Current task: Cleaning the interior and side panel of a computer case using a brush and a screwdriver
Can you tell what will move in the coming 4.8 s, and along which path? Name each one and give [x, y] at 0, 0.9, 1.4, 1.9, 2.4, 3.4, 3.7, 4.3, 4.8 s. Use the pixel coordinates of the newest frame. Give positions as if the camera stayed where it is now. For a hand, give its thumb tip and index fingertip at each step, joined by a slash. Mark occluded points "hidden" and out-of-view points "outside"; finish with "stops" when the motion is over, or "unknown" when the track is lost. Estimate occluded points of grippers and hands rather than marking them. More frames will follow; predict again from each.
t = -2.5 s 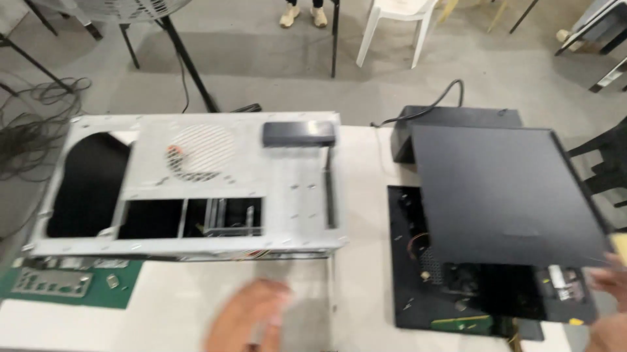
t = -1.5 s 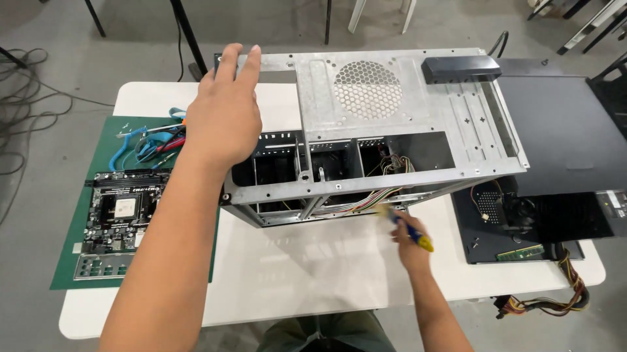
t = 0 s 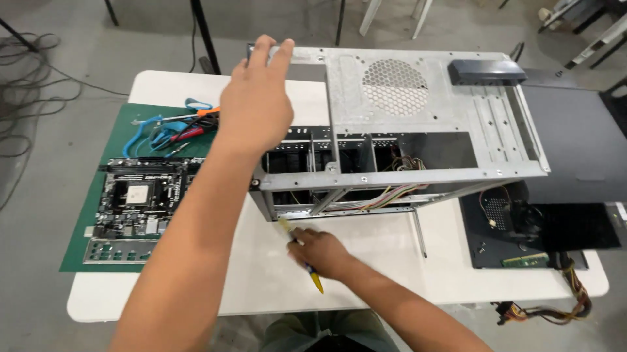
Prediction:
blue and yellow paintbrush: [303, 257] [379, 251] [317, 304] [239, 233] [247, 225] stops
screwdriver with clear dark handle: [419, 233] [419, 233] [419, 233] [419, 233] [415, 231] [447, 297] [480, 270] [488, 222] [491, 222]
left hand: [270, 98]/[286, 43] [280, 86]/[284, 48] [270, 276]/[293, 280] [243, 216]/[239, 213] [238, 227]/[237, 214] [434, 304]/[440, 298] [433, 262]/[432, 258] [379, 228]/[381, 218] [390, 222]/[396, 213]
right hand: [311, 254]/[308, 247] [362, 248]/[358, 249] [323, 307]/[297, 285] [379, 292]/[368, 283] [412, 241]/[421, 243] [413, 328]/[411, 299] [474, 264]/[478, 254] [485, 219]/[487, 217] [484, 222]/[489, 217]

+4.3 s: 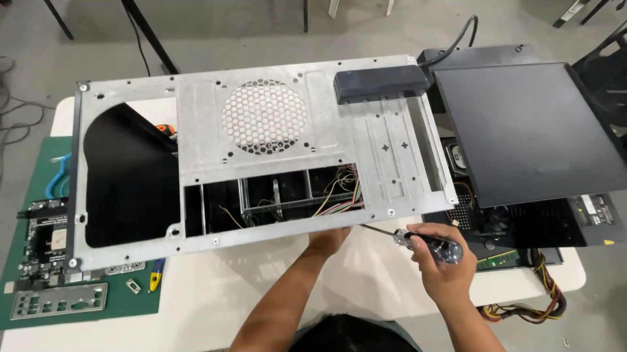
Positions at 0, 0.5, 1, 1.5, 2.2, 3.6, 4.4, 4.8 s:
screwdriver with clear dark handle: [416, 242] [420, 240] [417, 242] [395, 260] [401, 266] [399, 233] [392, 243] [402, 244]
left hand: [342, 235]/[345, 222] [348, 229]/[353, 219] [350, 227]/[348, 213] [345, 228]/[352, 225] [347, 226]/[347, 224] [344, 228]/[342, 235] [347, 225]/[351, 230] [344, 225]/[348, 229]
right hand: [417, 237]/[420, 233] [417, 239]/[422, 233] [416, 239]/[421, 233] [384, 271]/[392, 257] [393, 288]/[401, 270] [389, 235]/[423, 221] [420, 282]/[394, 265] [396, 260]/[411, 248]

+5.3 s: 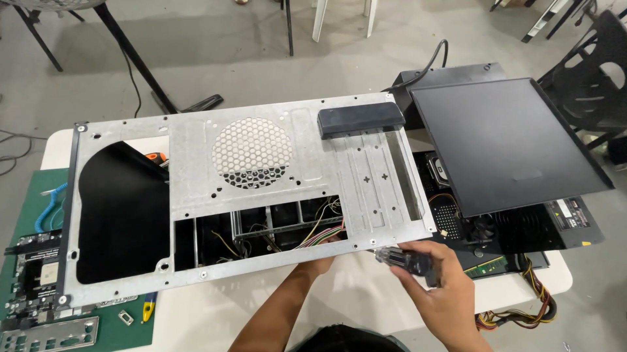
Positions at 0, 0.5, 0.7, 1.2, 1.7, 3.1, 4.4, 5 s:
screwdriver with clear dark handle: [399, 258] [397, 252] [398, 260] [404, 256] [400, 254] [397, 261] [409, 283] [479, 336]
left hand: [338, 245]/[341, 250] [336, 242]/[340, 248] [335, 244]/[337, 250] [339, 246]/[336, 255] [341, 245]/[338, 250] [347, 247]/[348, 243] [338, 238]/[344, 233] [458, 254]/[442, 258]
right hand: [395, 269]/[411, 247] [406, 265]/[403, 260] [395, 264]/[415, 251] [405, 259]/[424, 255] [406, 264]/[412, 246] [392, 271]/[413, 240] [395, 286]/[406, 269] [461, 337]/[475, 322]

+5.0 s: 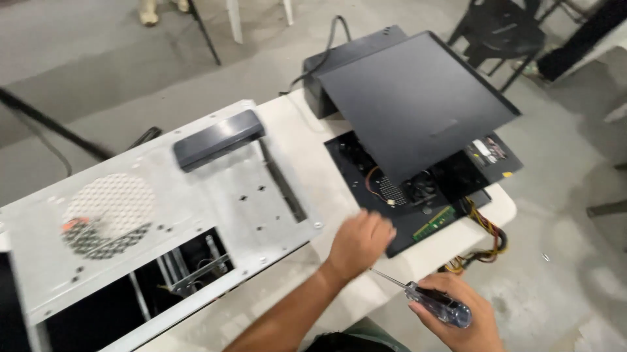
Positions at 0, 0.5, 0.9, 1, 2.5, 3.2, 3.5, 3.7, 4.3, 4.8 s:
silver metal computer case: [127, 244] [127, 244] [127, 244] [127, 244] [256, 232] [254, 215] [245, 205] [218, 188] [193, 173] [198, 174]
screwdriver with clear dark handle: [426, 298] [450, 318] [385, 308] [368, 317] [436, 268] [433, 257] [416, 270] [386, 241] [356, 231] [363, 232]
left hand: [393, 225]/[380, 234] [375, 274]/[381, 269] unknown
right hand: [412, 305]/[420, 286] [435, 322]/[448, 309] [373, 298]/[374, 301] [357, 309]/[358, 309] [423, 237]/[427, 205] [410, 257]/[415, 193] [400, 251]/[416, 197] [367, 232]/[386, 178] [336, 211]/[353, 162] [339, 218]/[356, 174]

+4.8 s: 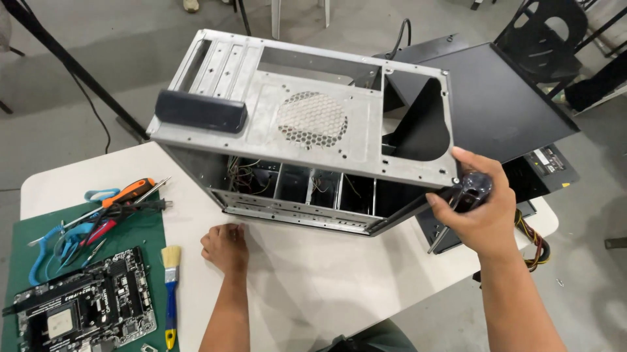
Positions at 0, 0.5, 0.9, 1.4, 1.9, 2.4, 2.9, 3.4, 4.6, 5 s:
silver metal computer case: [309, 137] [283, 169] [269, 163] [269, 163] [286, 159] [331, 194] stops
screwdriver with clear dark handle: [458, 207] [468, 210] [583, 303] [590, 324] [481, 267] [363, 299] [323, 300] [312, 314] [269, 323] [270, 314]
left hand: [241, 226]/[236, 229] [284, 280]/[282, 281] [461, 226]/[452, 227] [498, 240]/[502, 220] [167, 142]/[162, 107] [178, 241]/[142, 194] [171, 248]/[140, 196] [173, 248]/[143, 195] [174, 241]/[147, 190] [179, 237]/[147, 187]
right hand: [432, 194]/[459, 153] [434, 206]/[452, 156] [552, 289]/[543, 257] [559, 315]/[564, 318] [480, 253]/[475, 254] [379, 298]/[368, 289] [321, 295]/[319, 291] [308, 313]/[305, 306] outside/[267, 310] [263, 333]/[252, 277]

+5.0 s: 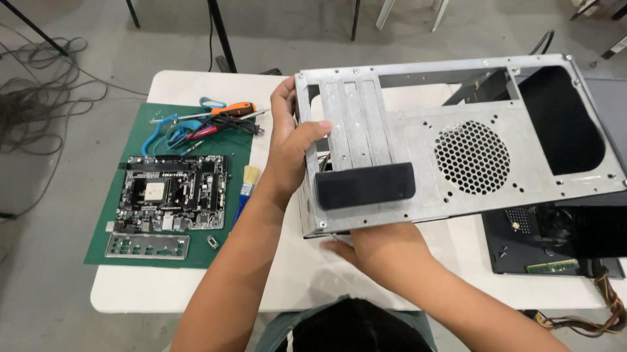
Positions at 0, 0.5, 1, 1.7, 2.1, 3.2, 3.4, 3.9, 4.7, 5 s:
screwdriver with clear dark handle: [343, 239] [354, 239] [341, 239] [343, 249] [344, 253] [359, 245] [334, 259] [341, 275] [335, 290] [341, 296]
left hand: [323, 124]/[301, 80] [323, 126]/[301, 83] [319, 120]/[308, 79] [319, 118]/[304, 77] [319, 117]/[306, 77] [289, 268]/[307, 251] [319, 256]/[327, 246] [318, 254]/[328, 247] [327, 251]/[320, 254] [305, 256]/[307, 248]
right hand: [330, 253]/[338, 202] [339, 232]/[345, 185] [333, 240]/[340, 199] [331, 231]/[334, 190] [341, 275]/[346, 239] [343, 270]/[324, 245] [336, 277]/[311, 259] [323, 287]/[332, 258] [321, 303]/[328, 277] [326, 309]/[328, 289]

